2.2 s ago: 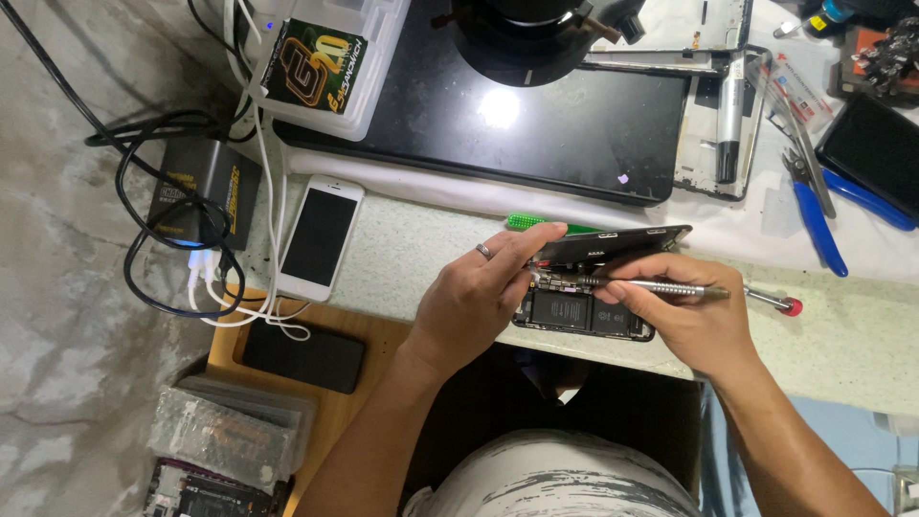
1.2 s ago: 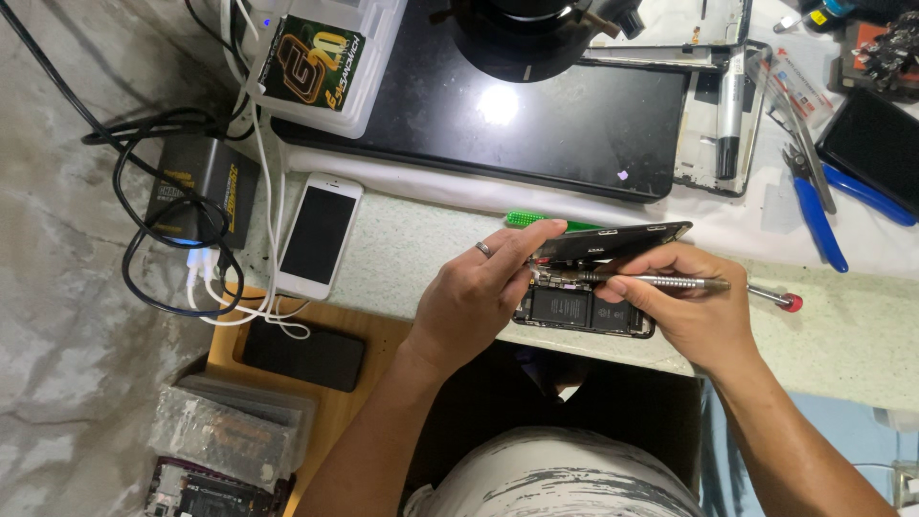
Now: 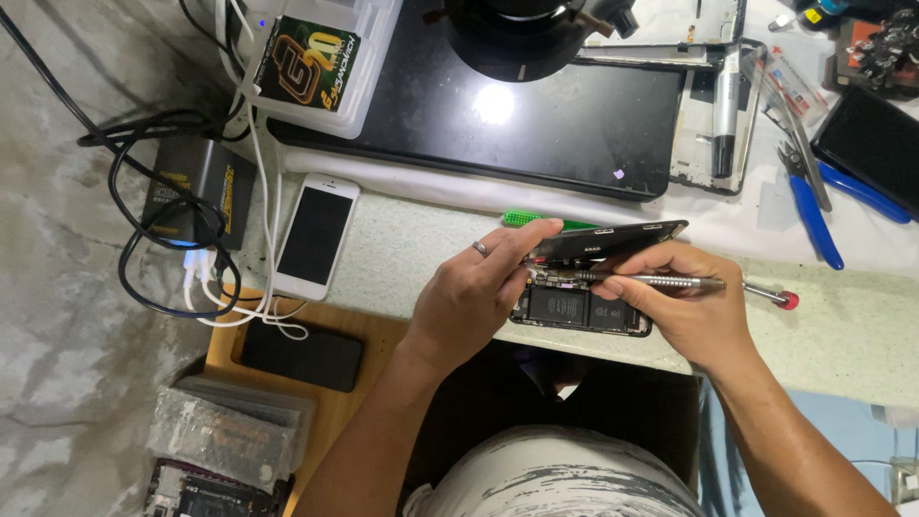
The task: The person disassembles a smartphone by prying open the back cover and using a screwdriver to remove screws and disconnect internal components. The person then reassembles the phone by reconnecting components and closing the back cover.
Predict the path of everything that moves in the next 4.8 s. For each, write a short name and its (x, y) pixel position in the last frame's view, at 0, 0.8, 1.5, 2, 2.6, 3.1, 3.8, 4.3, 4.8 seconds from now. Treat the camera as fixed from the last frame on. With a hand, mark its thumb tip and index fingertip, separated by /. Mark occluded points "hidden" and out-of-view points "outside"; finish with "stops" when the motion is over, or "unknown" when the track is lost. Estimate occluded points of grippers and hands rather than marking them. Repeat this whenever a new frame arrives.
silver metal pry tool: (646, 280) (645, 278) (657, 293) (755, 304) (649, 348) (627, 341) stops
right hand: (616, 282)/(620, 276) (616, 280)/(621, 274) (623, 291)/(629, 283) (729, 290)/(733, 295) (622, 342)/(601, 304) (566, 342)/(579, 288) (564, 342)/(578, 288) (561, 339)/(577, 283) (564, 336)/(581, 280)

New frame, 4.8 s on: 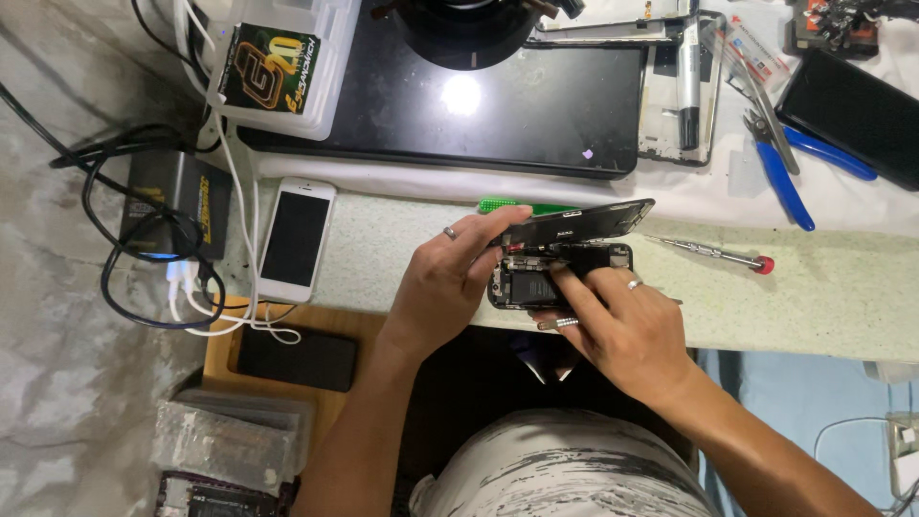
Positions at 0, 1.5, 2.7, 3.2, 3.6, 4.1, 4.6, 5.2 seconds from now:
silver metal pry tool: (606, 314) (581, 303) (570, 302) (570, 305) (570, 307) (569, 308) (573, 301) (589, 322)
right hand: (544, 321)/(556, 264) (529, 327)/(521, 267) (527, 325)/(523, 272) (525, 325)/(518, 269) (527, 326)/(517, 271) (525, 327)/(516, 270) (528, 327)/(514, 269) (539, 330)/(541, 277)

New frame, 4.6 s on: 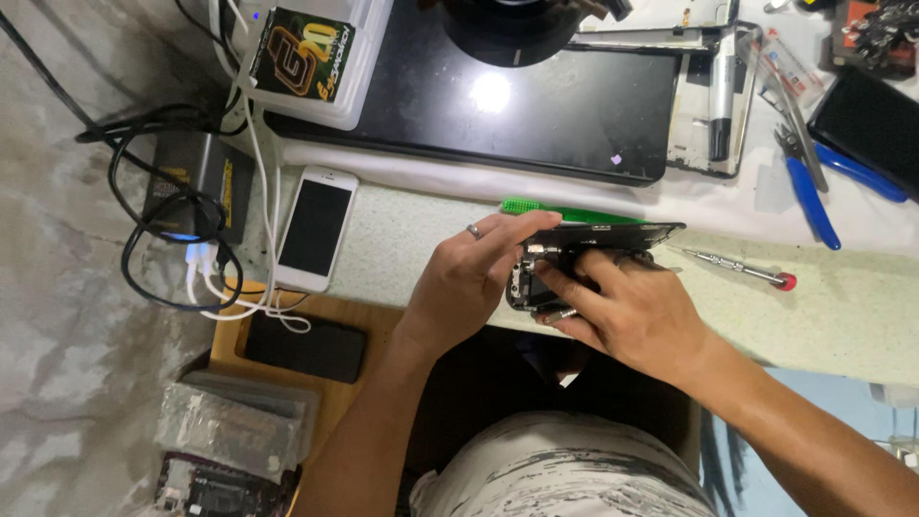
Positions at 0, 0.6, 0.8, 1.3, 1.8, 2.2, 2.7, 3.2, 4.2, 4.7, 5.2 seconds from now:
black smartphone under repair: (579, 270) (583, 272) (582, 271) (585, 272) (597, 271) stops
silver metal pry tool: (599, 302) (611, 322) (641, 331) (637, 346) (768, 333) (790, 128) (795, 86) (630, 325) (695, 307) (697, 221) (666, 197)
silver screwdriver with red cap: (741, 269) (741, 269) (741, 269) (741, 269) (765, 295) (795, 125) (749, 95) stops
right hand: (550, 326)/(540, 266) (561, 329)/(567, 276) (575, 334)/(586, 286) (585, 343)/(601, 294) (744, 313)/(756, 292) (780, 164)/(787, 173) (790, 115)/(800, 143) (601, 319)/(587, 276) (684, 312)/(683, 292) (710, 237)/(702, 209) (701, 218)/(695, 180)

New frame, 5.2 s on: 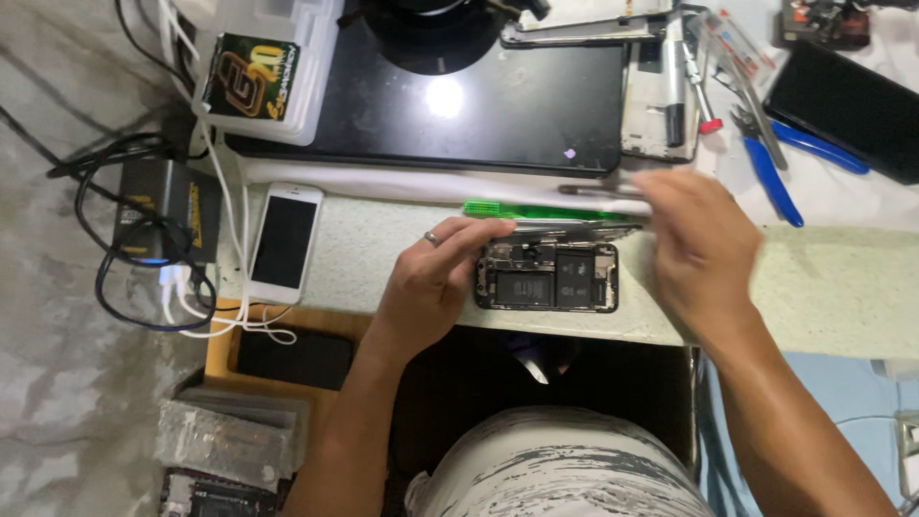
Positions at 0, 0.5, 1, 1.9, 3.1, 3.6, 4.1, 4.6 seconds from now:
black smartphone under repair: (547, 271) (546, 276) (547, 275) (554, 281) (569, 283) (567, 266) (569, 246) (553, 242)
left hand: (467, 252)/(504, 222) (472, 259)/(510, 221) (488, 309)/(506, 235) (513, 337)/(538, 236) (537, 334)/(567, 213) (536, 265)/(524, 166) (474, 185)/(570, 151) (456, 162)/(569, 170)
right hand: (650, 210)/(637, 174) (622, 267)/(623, 250) (608, 307)/(616, 291) (585, 320)/(597, 262) (594, 332)/(613, 271) (580, 322)/(615, 268) (567, 299)/(633, 256) (554, 306)/(622, 251)

